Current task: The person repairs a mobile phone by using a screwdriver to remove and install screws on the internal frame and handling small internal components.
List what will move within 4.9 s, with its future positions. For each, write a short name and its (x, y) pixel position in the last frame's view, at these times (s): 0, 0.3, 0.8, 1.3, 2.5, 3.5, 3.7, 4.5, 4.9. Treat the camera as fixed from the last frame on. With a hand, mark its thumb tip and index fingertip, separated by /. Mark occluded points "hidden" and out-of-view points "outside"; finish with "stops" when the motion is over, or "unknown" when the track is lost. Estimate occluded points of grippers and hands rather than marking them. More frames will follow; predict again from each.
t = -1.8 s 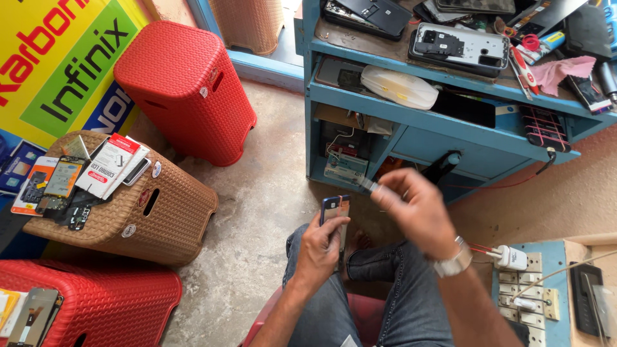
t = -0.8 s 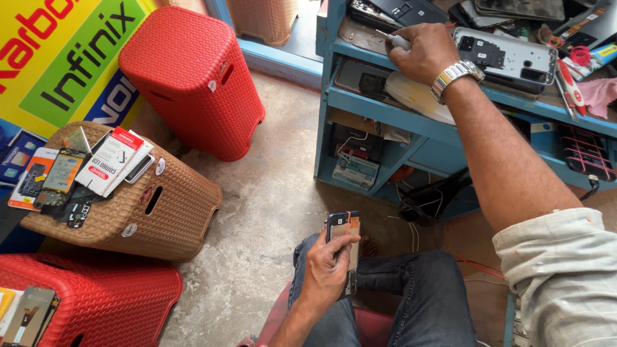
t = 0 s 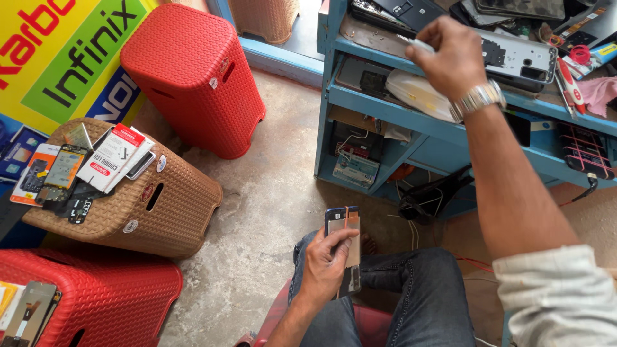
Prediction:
blue phone with exposed internal frame: (345, 249) (351, 251) (361, 263) (362, 266) (366, 253) (366, 245) (364, 244) (362, 242) (360, 240)
small silver screwdriver: (420, 46) (394, 203) (396, 263) (402, 269) (416, 254) (406, 246) stops
left hand: (348, 241)/(356, 234) (354, 240)/(360, 232) (368, 251)/(372, 242) (367, 251)/(374, 250) (371, 258)/(381, 250) (373, 263)/(381, 250) (372, 260)/(380, 249) (366, 259)/(377, 246) (357, 257)/(374, 243)
right hand: (410, 50)/(423, 42) (394, 213)/(397, 200) (387, 272)/(392, 257) (393, 277)/(394, 258) (407, 258)/(411, 243) (402, 245)/(407, 243) (401, 243)/(403, 242) (395, 251)/(403, 237) (394, 245)/(398, 229)

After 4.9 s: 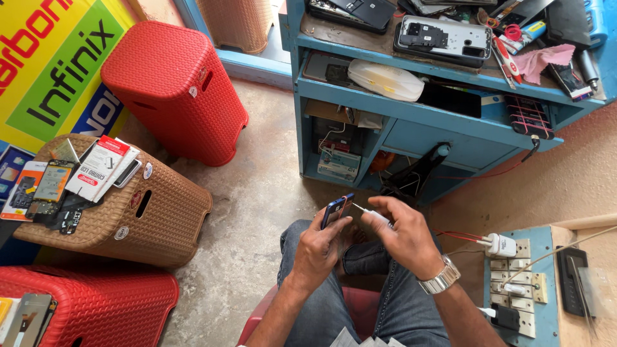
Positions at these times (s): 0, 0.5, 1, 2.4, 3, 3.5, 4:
right hand: (368, 217)/(372, 203) (366, 217)/(372, 199) (373, 207)/(373, 197) (362, 215)/(370, 186) (368, 210)/(370, 190) (364, 213)/(369, 187) (366, 210)/(366, 197)

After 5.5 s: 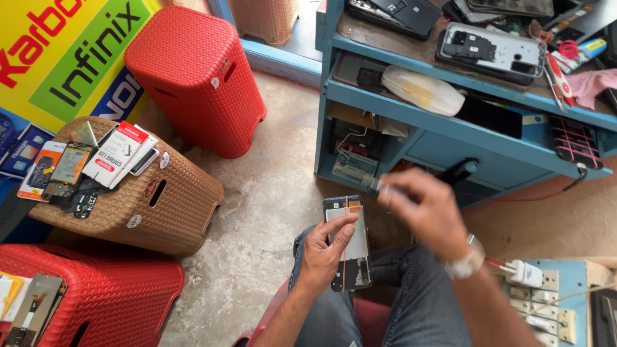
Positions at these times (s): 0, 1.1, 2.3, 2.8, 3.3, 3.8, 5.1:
blue phone with exposed internal frame: (348, 243) (366, 257) (366, 257) (367, 248) (369, 239) (366, 233) (359, 230)
small silver screwdriver: (388, 190) (397, 255) (406, 260) (405, 237) (404, 235) (395, 234) (389, 232)
left hand: (353, 230)/(356, 219) (368, 241)/(377, 242) (372, 243)/(379, 240) (374, 245)/(381, 241) (373, 251)/(382, 241) (370, 253)/(375, 240) (370, 253)/(370, 235)
right hand: (386, 199)/(385, 185) (393, 261)/(390, 248) (393, 264)/(398, 249) (395, 238)/(401, 223) (394, 235)/(399, 222) (394, 234)/(397, 226) (387, 230)/(391, 213)

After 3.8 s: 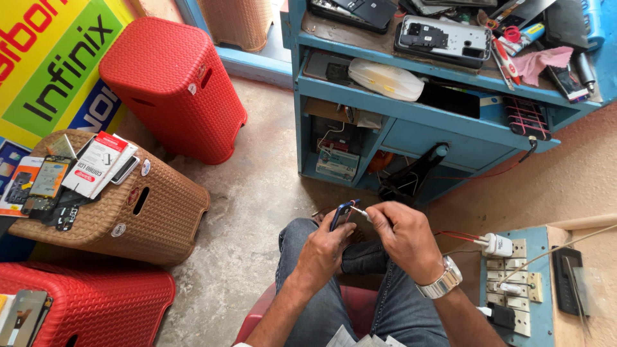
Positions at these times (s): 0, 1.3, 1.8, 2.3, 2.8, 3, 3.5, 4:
blue phone with exposed internal frame: (343, 219) (337, 216) (337, 218) (336, 231) (340, 239) stops
small silver screwdriver: (369, 216) (364, 215) (368, 217) (377, 220) (374, 229) (373, 229) (373, 229) (385, 211)
left hand: (349, 238)/(352, 225) (349, 238)/(347, 220) (344, 235)/(347, 219) (344, 228)/(348, 221) (339, 224)/(349, 220) (339, 224)/(350, 221) (341, 225)/(350, 221) (345, 225)/(348, 205)
right hand: (368, 216)/(371, 208) (362, 213)/(364, 197) (361, 215)/(366, 190) (368, 218)/(374, 207) (367, 232)/(369, 222) (366, 233)/(367, 223) (366, 233)/(368, 223) (378, 213)/(382, 203)

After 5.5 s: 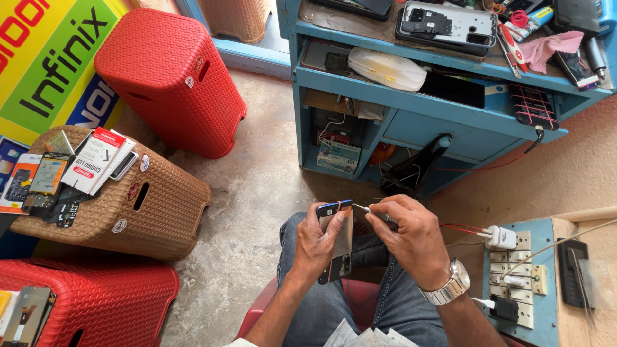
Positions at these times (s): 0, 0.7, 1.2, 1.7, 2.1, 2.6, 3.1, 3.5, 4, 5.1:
blue phone with exposed internal frame: (336, 238) (338, 240) (336, 223) (333, 218) (333, 217) (331, 218) (331, 217) (330, 217) (331, 217) (340, 253)
small silver screwdriver: (377, 214) (376, 213) (370, 213) (372, 215) (366, 214) (370, 216) (367, 214) (364, 214) (370, 215) (371, 207)
right hand: (369, 217)/(374, 207) (368, 216)/(373, 205) (365, 214)/(372, 204) (365, 215)/(368, 207) (365, 214)/(369, 208) (363, 216)/(368, 201) (366, 211)/(369, 197) (364, 211)/(368, 195) (365, 212)/(369, 191) (353, 213)/(350, 206)

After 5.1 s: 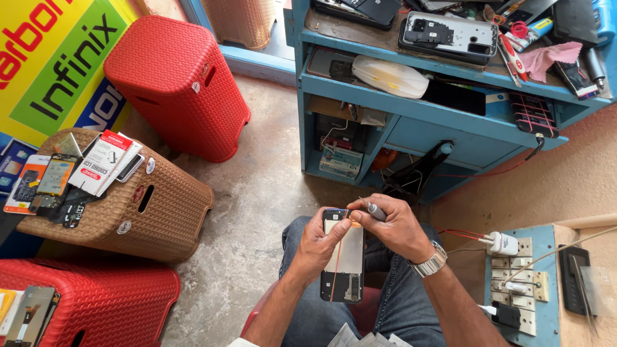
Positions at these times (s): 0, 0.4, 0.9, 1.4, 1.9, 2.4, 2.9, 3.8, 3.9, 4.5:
blue phone with exposed internal frame: (342, 254) (342, 258) (331, 245) (330, 245) (328, 241) (346, 246) (346, 250) (345, 250) (344, 250) (344, 241)
small silver screwdriver: (373, 209) (373, 211) (395, 88) (364, 25) (375, 53) (364, 217) (369, 225) (382, 229) (383, 226) (377, 223)
left hand: (346, 222)/(346, 219) (348, 223)/(347, 219) (331, 210)/(330, 211) (332, 214)/(325, 208) (325, 213)/(323, 202) (334, 212)/(349, 207) (345, 221)/(351, 217) (348, 222)/(355, 221) (350, 223)/(356, 220) (355, 228)/(358, 223)
right hand: (355, 215)/(352, 209) (356, 218)/(348, 212) (387, 96)/(387, 90) (354, 29)/(361, 17) (371, 58)/(374, 48) (369, 218)/(359, 212) (373, 230)/(365, 221) (375, 233)/(372, 221) (377, 232)/(376, 217) (369, 228)/(372, 212)

